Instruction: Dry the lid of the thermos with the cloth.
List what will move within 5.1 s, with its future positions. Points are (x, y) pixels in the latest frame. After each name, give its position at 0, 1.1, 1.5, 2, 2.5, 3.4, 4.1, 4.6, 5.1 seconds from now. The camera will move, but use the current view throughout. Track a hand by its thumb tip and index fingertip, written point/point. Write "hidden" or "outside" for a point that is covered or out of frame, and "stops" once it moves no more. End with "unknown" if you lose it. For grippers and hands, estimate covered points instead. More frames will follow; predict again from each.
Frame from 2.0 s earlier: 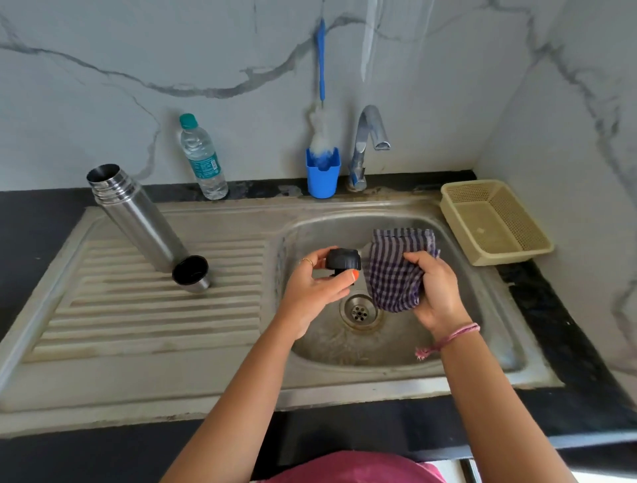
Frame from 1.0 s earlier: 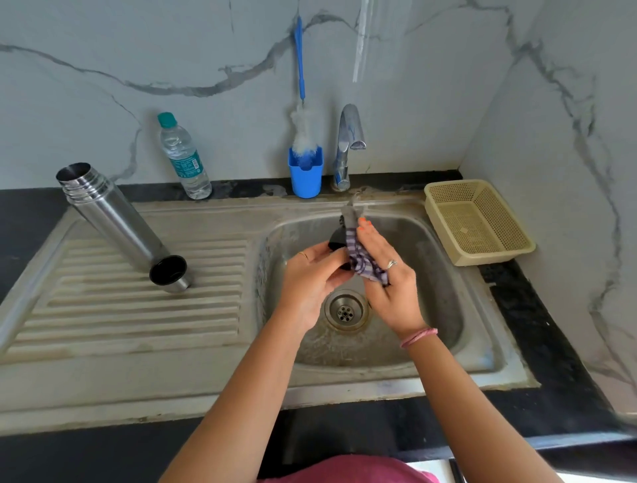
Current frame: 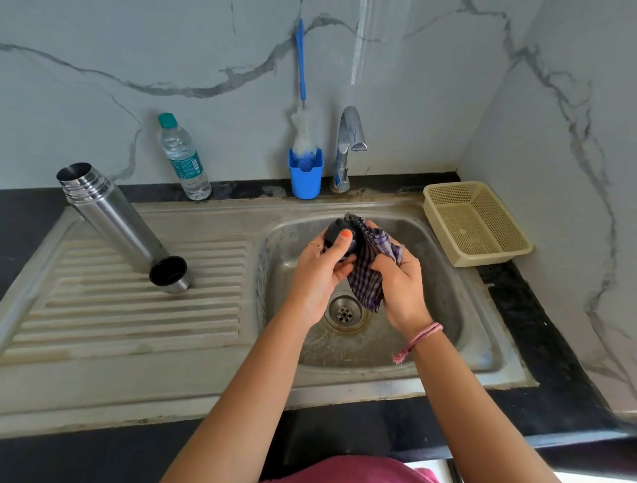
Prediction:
black thermos stopper lid: (341, 237) (330, 256) (329, 253) (324, 229) (339, 238) (317, 243) (322, 234) (320, 251) (334, 233)
purple checkered cloth: (371, 264) (350, 252) (349, 247) (364, 280) (372, 246) (344, 250) (339, 244) (356, 236) (379, 260)
left hand: (348, 235)/(352, 231) (357, 268)/(340, 237) (354, 262)/(337, 234) (324, 231)/(314, 219) (335, 233)/(345, 234) (327, 241)/(332, 241) (331, 232)/(336, 230) (325, 222)/(352, 242) (322, 234)/(333, 231)
right hand: (372, 259)/(362, 228) (362, 264)/(345, 229) (360, 257)/(343, 225) (378, 273)/(364, 266) (373, 241)/(364, 219) (353, 255)/(338, 229) (354, 260)/(344, 229) (351, 271)/(336, 250) (393, 252)/(386, 234)

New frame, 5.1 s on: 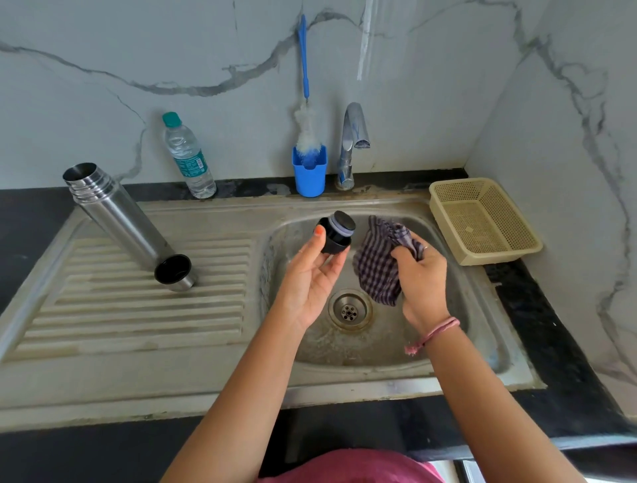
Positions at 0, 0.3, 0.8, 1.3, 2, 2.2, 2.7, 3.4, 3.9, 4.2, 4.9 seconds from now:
black thermos stopper lid: (336, 232) (339, 231) (345, 248) (342, 248) (346, 259) (348, 266) (342, 261) (343, 262) (347, 263) (312, 258) (183, 313)
purple checkered cloth: (382, 259) (360, 262) (373, 268) (370, 257) (381, 268) (381, 261) (374, 270) (367, 261) (367, 289) (354, 279) (292, 261)
left hand: (324, 233)/(335, 230) (345, 243)/(331, 220) (351, 263)/(339, 233) (353, 261)/(342, 234) (339, 267)/(343, 249) (353, 281)/(343, 246) (348, 275)/(336, 247) (356, 276)/(340, 244) (351, 284)/(335, 244) (323, 277)/(296, 239) (191, 325)/(164, 305)
right hand: (396, 251)/(389, 232) (365, 246)/(357, 247) (375, 250)/(364, 230) (376, 255)/(369, 223) (382, 261)/(373, 237) (385, 246)/(371, 227) (374, 260)/(356, 235) (361, 255)/(347, 232) (360, 266)/(349, 254) (363, 267)/(358, 259) (302, 248)/(299, 242)

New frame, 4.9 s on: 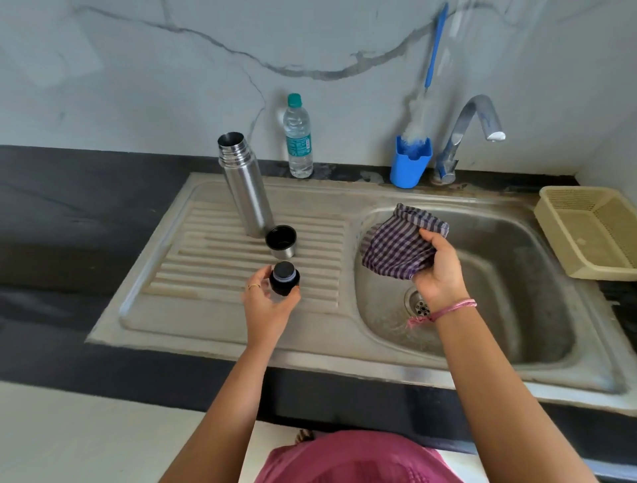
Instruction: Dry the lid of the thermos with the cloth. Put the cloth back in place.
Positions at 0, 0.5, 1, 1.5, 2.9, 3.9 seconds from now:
black thermos stopper lid: (285, 278) (255, 269) stops
purple checkered cloth: (401, 244) (375, 240) (372, 241) (393, 253) (635, 207) (597, 236)
left hand: (298, 289)/(274, 267) (265, 278)/(236, 260) (268, 277)/(235, 255) (295, 256)/(277, 231) (615, 218)/(601, 189) (606, 205)/(603, 191)
right hand: (416, 232)/(411, 227) (389, 233)/(387, 225) (386, 235)/(387, 229) (412, 242)/(409, 236) outside outside

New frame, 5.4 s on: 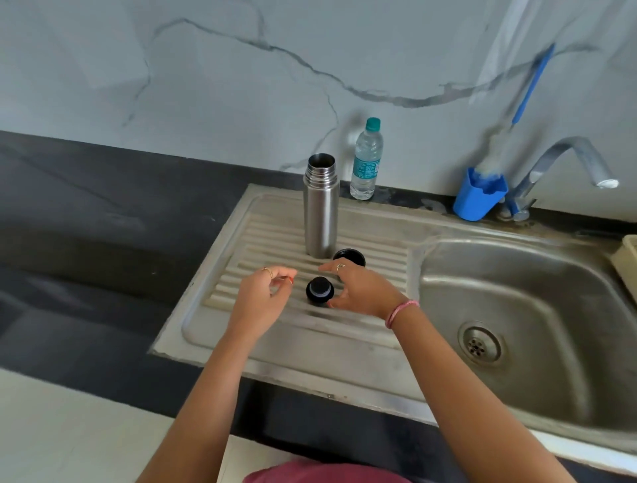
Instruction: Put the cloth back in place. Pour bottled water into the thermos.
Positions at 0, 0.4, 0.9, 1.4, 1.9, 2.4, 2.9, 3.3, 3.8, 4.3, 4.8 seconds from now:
left hand: (287, 279)/(297, 273) (290, 291)/(298, 282) (295, 292)/(303, 284) (325, 299)/(300, 273) (321, 292)/(318, 280) (320, 290)/(321, 277) (316, 285)/(298, 268) (324, 258)/(320, 239) (370, 227)/(369, 219) (384, 226)/(386, 216) (383, 225)/(385, 217)
right hand: (330, 300)/(320, 265) (328, 304)/(315, 267) (324, 307)/(316, 278) (319, 300)/(317, 274) (316, 296)/(317, 263) (312, 296)/(316, 263) (320, 290)/(320, 257) (363, 254)/(362, 236) (389, 182)/(398, 170) (361, 165)/(384, 144) (360, 163)/(378, 151)

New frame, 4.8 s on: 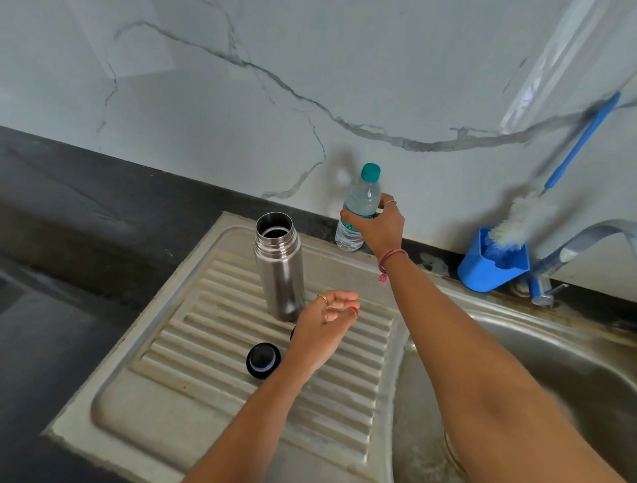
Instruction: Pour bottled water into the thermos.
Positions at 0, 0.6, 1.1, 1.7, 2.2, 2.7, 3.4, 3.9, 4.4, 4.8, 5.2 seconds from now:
clear plastic water bottle: (357, 210) (400, 306) (376, 401) (356, 421) (352, 433) (387, 417) (387, 408) (390, 396) (387, 362) (388, 351) (410, 349)
teal bottle cap: (370, 172) (430, 255) (400, 348) (380, 367) (328, 341) (296, 407) (305, 454) stops
left hand: (355, 306)/(359, 295) (386, 297)/(385, 262) (401, 349)/(417, 296) (410, 357)/(419, 358) (359, 352)/(347, 321) (297, 400)/(297, 398) (304, 452)/(308, 440) (277, 349)/(280, 353) (304, 283)/(246, 238) (308, 277)/(270, 237) (314, 266)/(276, 227)
right hand: (345, 211)/(371, 196) (369, 321)/(388, 280) (346, 419)/(352, 360) (310, 435)/(350, 376) (309, 447)/(347, 390) (351, 423)/(385, 377) (352, 412)/(386, 369) (354, 400)/(388, 357) (353, 362)/(383, 328) (354, 352)/(388, 312) (375, 347)/(405, 310)

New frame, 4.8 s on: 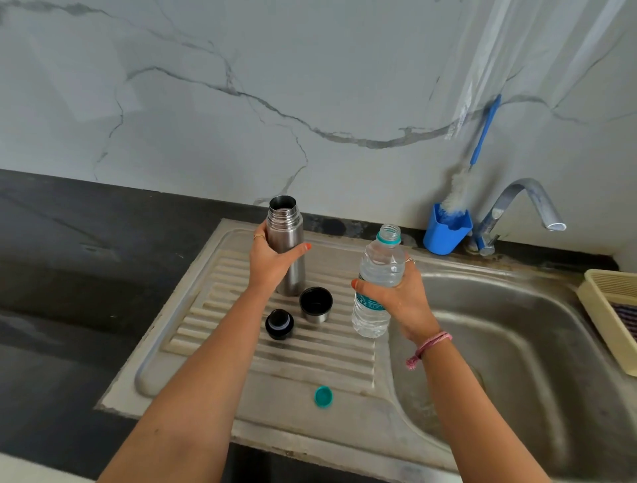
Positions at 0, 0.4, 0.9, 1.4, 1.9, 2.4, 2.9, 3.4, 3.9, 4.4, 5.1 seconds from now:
clear plastic water bottle: (378, 284) (393, 277) (448, 269) (515, 269) (532, 249) (535, 232) (539, 226) (539, 223) (539, 219) (542, 213) (539, 205)
steel thermos flask: (286, 247) (291, 236) (365, 218) (423, 283) (432, 296) (426, 296) (423, 294) (422, 292) (419, 293) (417, 290) (413, 287)
left hand: (310, 246)/(274, 223) (314, 235)/(280, 211) (390, 216)/(358, 182) (444, 287)/(415, 242) (453, 301)/(420, 249) (449, 300)/(416, 250) (448, 298)/(412, 246) (446, 297)/(411, 246) (446, 296)/(410, 247) (442, 294)/(408, 246) (438, 292)/(405, 243)
right hand: (354, 285)/(374, 257) (369, 277)/(386, 252) (418, 267)/(433, 238) (475, 276)/(486, 232) (499, 264)/(511, 219) (502, 255)/(510, 199) (497, 246)/(511, 191) (502, 243)/(513, 188) (501, 237)/(517, 182) (503, 231)/(521, 176) (494, 225)/(516, 169)

